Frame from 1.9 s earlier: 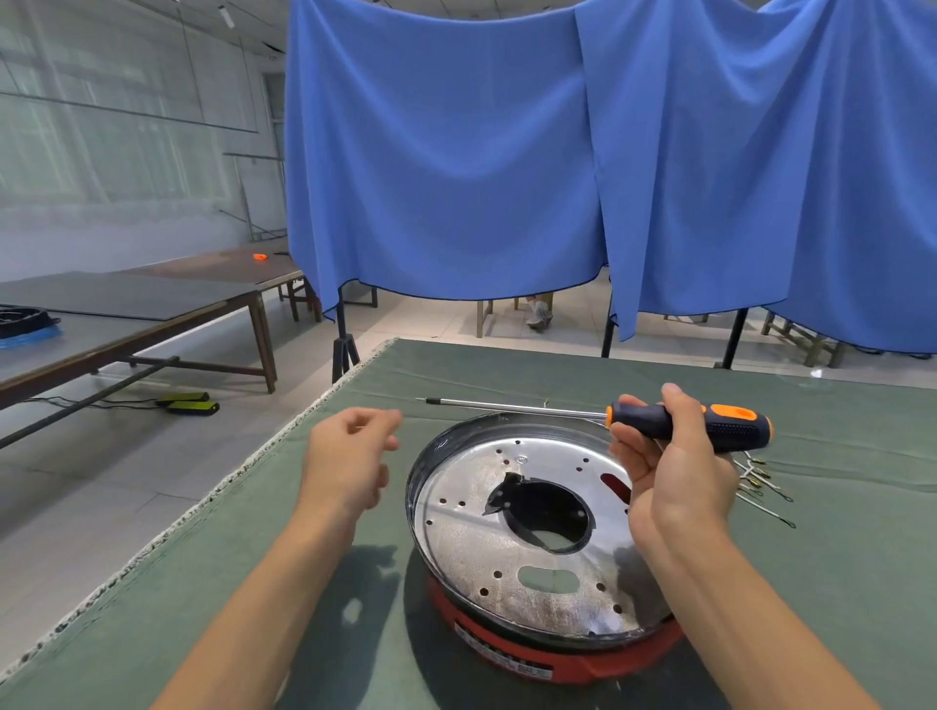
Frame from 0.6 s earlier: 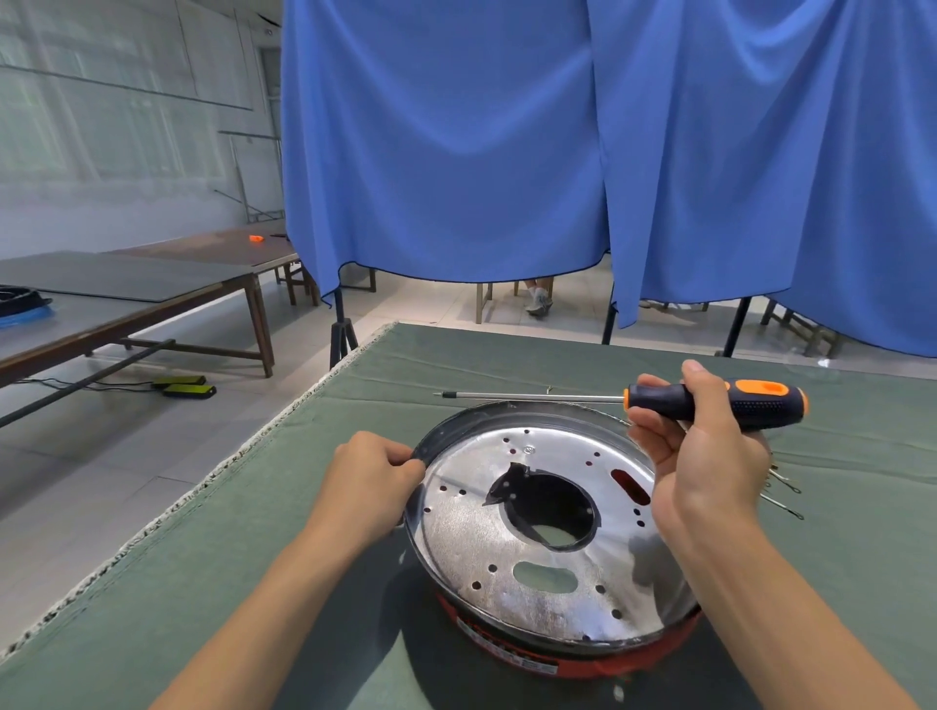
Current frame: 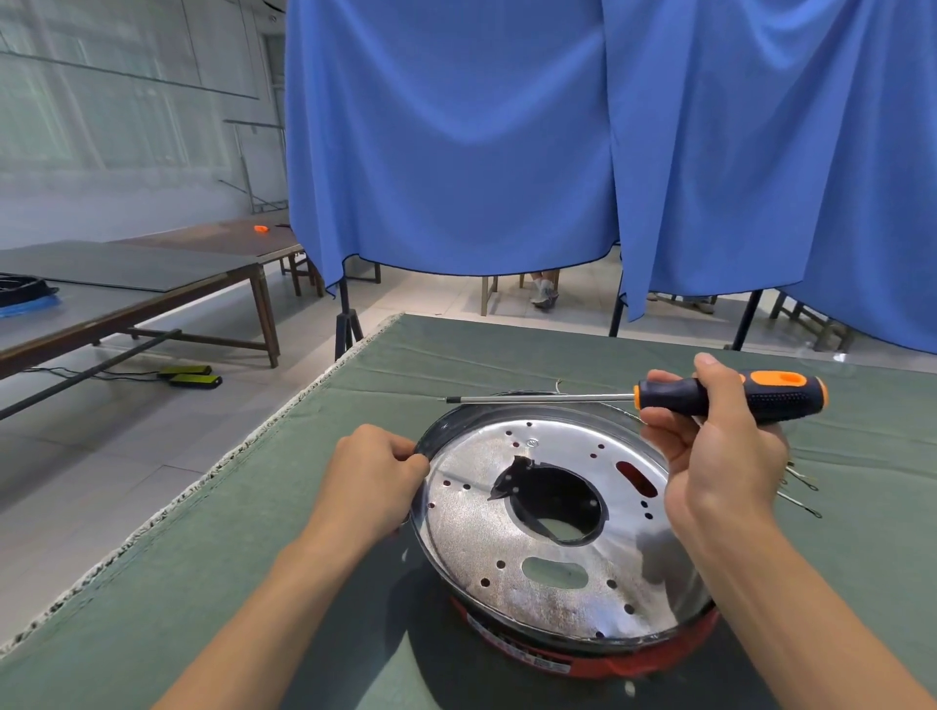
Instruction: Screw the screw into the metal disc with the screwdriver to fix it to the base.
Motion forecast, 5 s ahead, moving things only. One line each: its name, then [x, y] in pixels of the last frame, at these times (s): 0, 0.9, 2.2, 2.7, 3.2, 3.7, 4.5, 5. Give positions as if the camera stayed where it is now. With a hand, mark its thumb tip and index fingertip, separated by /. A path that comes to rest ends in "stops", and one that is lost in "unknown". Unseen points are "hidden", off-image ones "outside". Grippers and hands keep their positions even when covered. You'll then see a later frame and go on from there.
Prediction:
black and orange screwdriver: [650, 395] [645, 402] [633, 396] [613, 386] [589, 368] [502, 319] [445, 313] [445, 310]
small silver screw: [442, 400] [455, 470] [445, 473] [445, 483] [443, 483] [438, 485] [430, 485] [424, 485]
left hand: [408, 459]/[404, 485] [408, 462]/[402, 488] [406, 464]/[393, 488] [405, 465]/[390, 489] [407, 464]/[389, 487] [406, 463]/[387, 484] [404, 462]/[384, 477] [402, 464]/[378, 479]
right hand: [697, 356]/[698, 378] [688, 340]/[660, 377] [671, 332]/[644, 373] [640, 319]/[628, 364] [605, 300]/[604, 334] [500, 263]/[520, 281] [410, 248]/[457, 252] [407, 263]/[447, 260]

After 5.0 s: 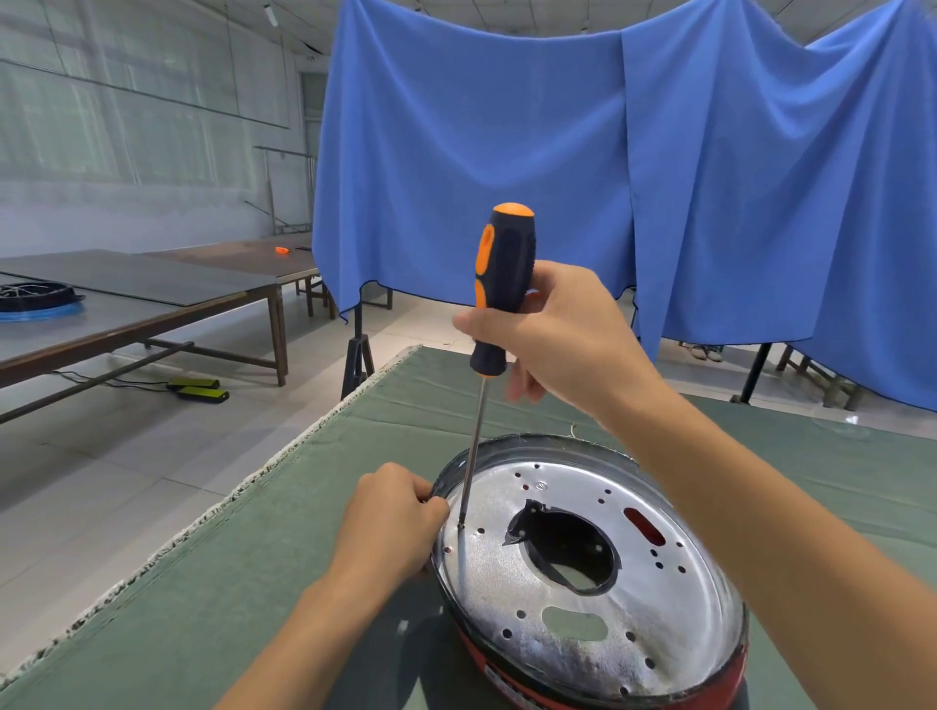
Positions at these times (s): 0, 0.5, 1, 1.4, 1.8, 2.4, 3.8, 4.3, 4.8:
left hand: [425, 501]/[404, 516] [428, 502]/[413, 525] [446, 484]/[418, 526] [494, 464]/[491, 447] [486, 446]/[491, 448] [458, 450]/[478, 450] [443, 503]/[479, 468] [438, 507]/[479, 473] [438, 508]/[461, 470]
right hand: [456, 314]/[494, 315] [474, 323]/[476, 310] [475, 312]/[485, 310] [421, 296]/[505, 311] [485, 241]/[516, 230] [451, 262]/[469, 272] [494, 263]/[518, 270] [475, 287]/[492, 288] [494, 274]/[523, 267]

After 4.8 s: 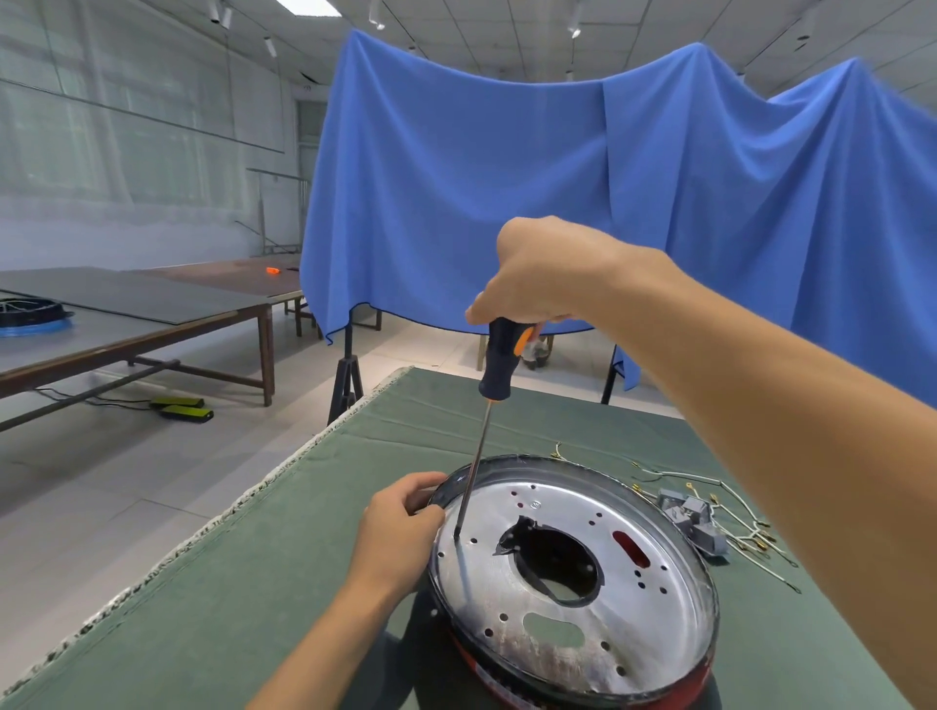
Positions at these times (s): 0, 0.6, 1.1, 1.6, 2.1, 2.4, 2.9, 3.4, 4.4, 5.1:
black and orange screwdriver: [495, 388] [504, 376] [579, 389] [587, 516] [583, 513] [579, 510] [555, 526] [546, 532] stops
left hand: [432, 519]/[454, 483] [444, 505]/[461, 480] [457, 511]/[477, 493] [362, 505]/[375, 492] [393, 496]/[400, 505] [391, 449]/[402, 450] [377, 455]/[385, 460] [378, 460]/[386, 466] [379, 460]/[387, 465] [380, 464]/[388, 473]
right hand: [488, 305]/[514, 299] [507, 288]/[536, 288] [605, 388]/[633, 378] [589, 551]/[586, 495] [584, 539]/[578, 502] [592, 534]/[576, 495] [583, 555]/[548, 500] [579, 562]/[543, 512] [575, 570]/[541, 518] [577, 563]/[543, 513]

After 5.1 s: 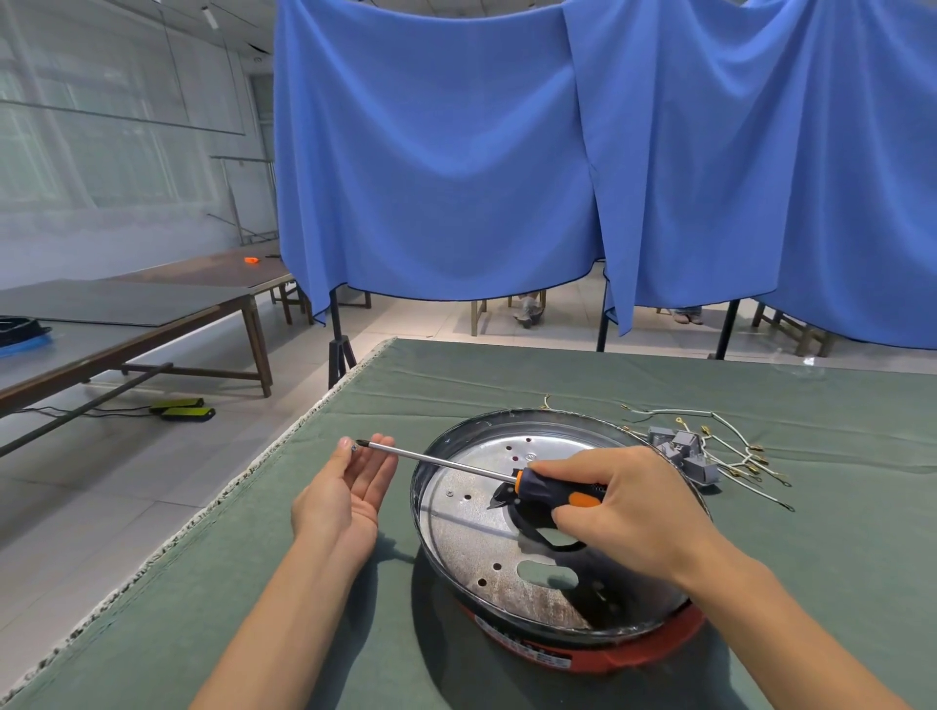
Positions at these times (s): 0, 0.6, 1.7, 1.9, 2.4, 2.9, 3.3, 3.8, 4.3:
black and orange screwdriver: [530, 485] [534, 487] [516, 417] [555, 413] [612, 395] [631, 399] [640, 391] [656, 363] [633, 379]
round perforated metal disc: [556, 521] [556, 521] [556, 521] [556, 521] [558, 526] [576, 579] [583, 581] [576, 513] [593, 515]
red plastic ring base: [583, 656] [583, 656] [583, 656] [583, 656] [593, 659] [620, 508] [611, 498] [478, 599] [668, 535]
small silver screw: [448, 495] [448, 495] [448, 495] [448, 495] [450, 498] [448, 598] [453, 626] [534, 599] [541, 614]
small silver screw: [356, 441] [358, 450] [358, 427] [373, 413] [446, 387] [465, 398] [468, 387] [453, 353] [423, 369]
left hand: [356, 436]/[364, 445] [359, 434]/[369, 446] [365, 417]/[376, 425] [398, 399]/[417, 412] [441, 451]/[450, 474] [478, 454]/[485, 492] [486, 465]/[470, 477] [463, 453]/[480, 483] [466, 444]/[476, 408]
right hand: [560, 509]/[522, 465] [565, 510]/[522, 465] [577, 444]/[569, 393] [598, 413]/[580, 391] [640, 390]/[638, 380] [659, 389]/[660, 380] [675, 381]/[671, 375] [702, 355]/[692, 345] [678, 370]/[668, 360]

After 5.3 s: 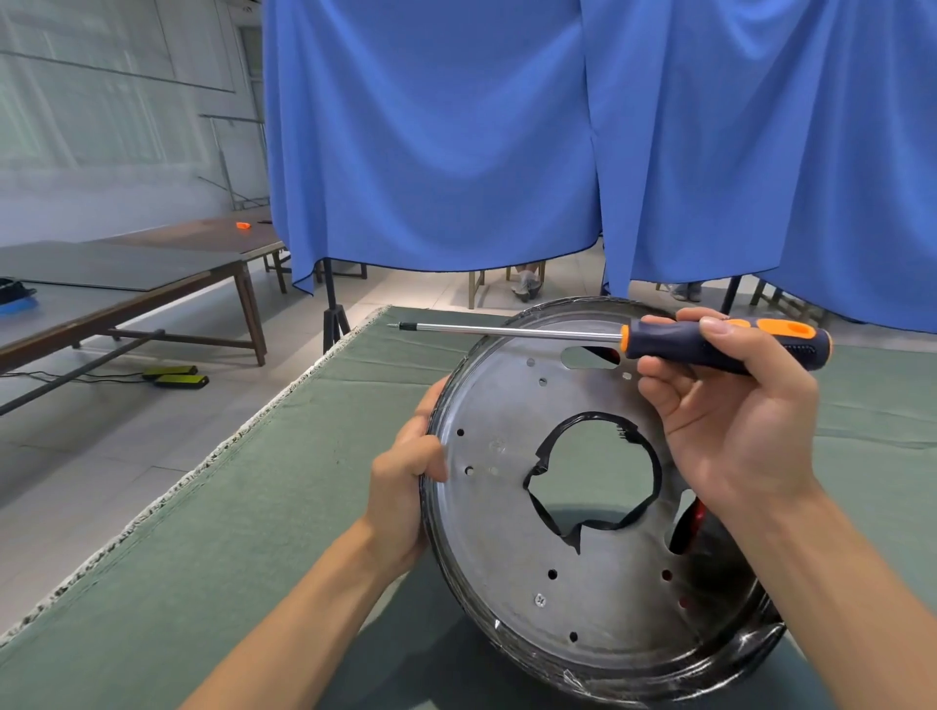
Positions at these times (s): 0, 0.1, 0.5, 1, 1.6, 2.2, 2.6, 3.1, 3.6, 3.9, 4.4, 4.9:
black and orange screwdriver: [637, 340] [637, 340] [636, 344] [633, 344] [621, 339] [639, 296] [630, 304] [626, 311] [551, 373] [563, 377] [497, 380] [506, 386]
round perforated metal disc: [600, 492] [601, 493] [615, 504] [613, 516] [606, 513] [583, 475] [590, 515] [591, 523] [629, 522] [647, 528] [590, 512] [622, 500]
red plastic ring base: [693, 520] [692, 521] [693, 540] [694, 568] [558, 520] [452, 482] [674, 565] [659, 579] [486, 458] [492, 457] [449, 487] [455, 475]
small silver screw: [540, 600] [541, 600] [538, 608] [527, 619] [521, 614] [570, 580] [510, 637] [510, 640] [566, 578] [567, 585] [555, 603] [558, 596]
small silver screw: [394, 325] [392, 325] [394, 331] [385, 335] [377, 333] [489, 236] [574, 231] [589, 232] [530, 316] [546, 317] [409, 350] [433, 342]
left hand: [451, 475]/[486, 412] [452, 474]/[488, 401] [473, 429]/[492, 397] [473, 408]/[486, 383] [450, 463]/[500, 426] [458, 394]/[475, 437] [442, 404]/[476, 419] [458, 406]/[491, 413] [436, 394]/[458, 411] [427, 418]/[460, 416] [438, 426]/[442, 410] [475, 421]/[514, 380]
right hand: [695, 325]/[678, 317] [697, 324]/[679, 319] [694, 327]/[673, 321] [696, 330]/[673, 322] [683, 329]/[665, 321] [658, 319]/[682, 290] [610, 349]/[631, 313] [600, 353]/[616, 325] [503, 390]/[527, 365] [515, 397]/[535, 368] [483, 405]/[512, 381] [495, 403]/[521, 384]

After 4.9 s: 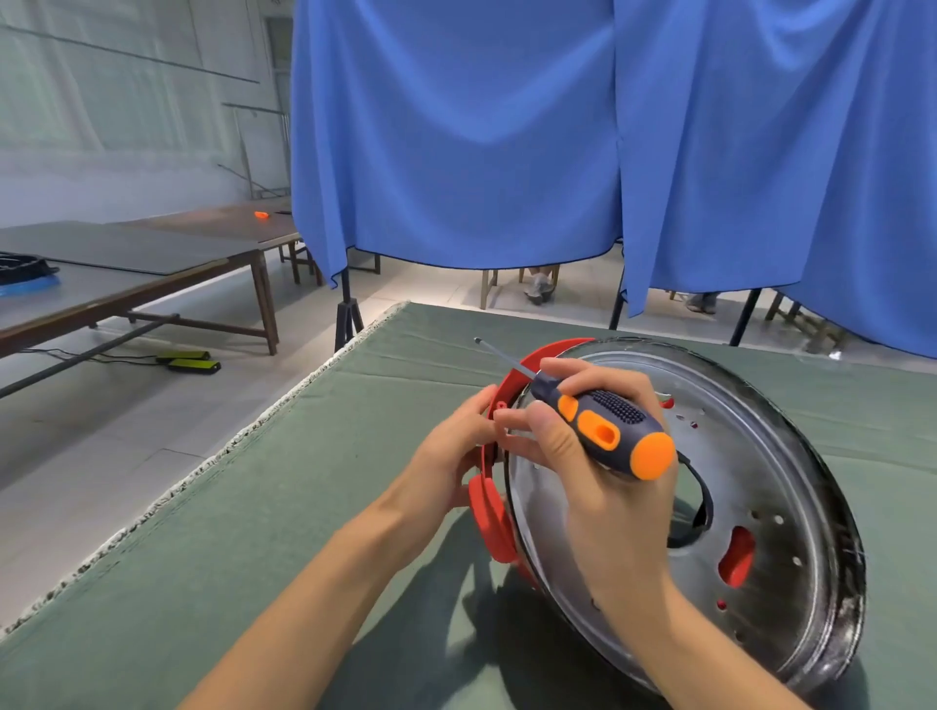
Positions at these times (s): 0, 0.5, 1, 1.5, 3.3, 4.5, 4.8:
black and orange screwdriver: [549, 388] [631, 334] [661, 330] [600, 336] [626, 351] [629, 353] [618, 349]
round perforated metal disc: [678, 512] [654, 518] [674, 538] [659, 543] [639, 569] stops
red plastic ring base: [495, 476] [496, 403] [552, 362] [492, 418] [721, 676] [727, 675] hidden
small silver screw: [595, 607] [589, 601] [564, 625] [547, 632] [505, 645] [508, 645] [515, 645]
small silver screw: [476, 340] [569, 290] [658, 242] [633, 230] [664, 230] [661, 229] [650, 224]
left hand: [509, 422]/[549, 383] [499, 460]/[528, 419] [507, 438]/[526, 369] [489, 454]/[561, 406] [496, 429]/[525, 418] [510, 397]/[518, 411] [515, 403]/[535, 430]
right hand: [537, 406]/[564, 387] [622, 337]/[647, 323] [606, 358]/[625, 338] [575, 382]/[562, 348] [598, 404]/[590, 365] [601, 404]/[592, 366] [587, 398]/[584, 363]

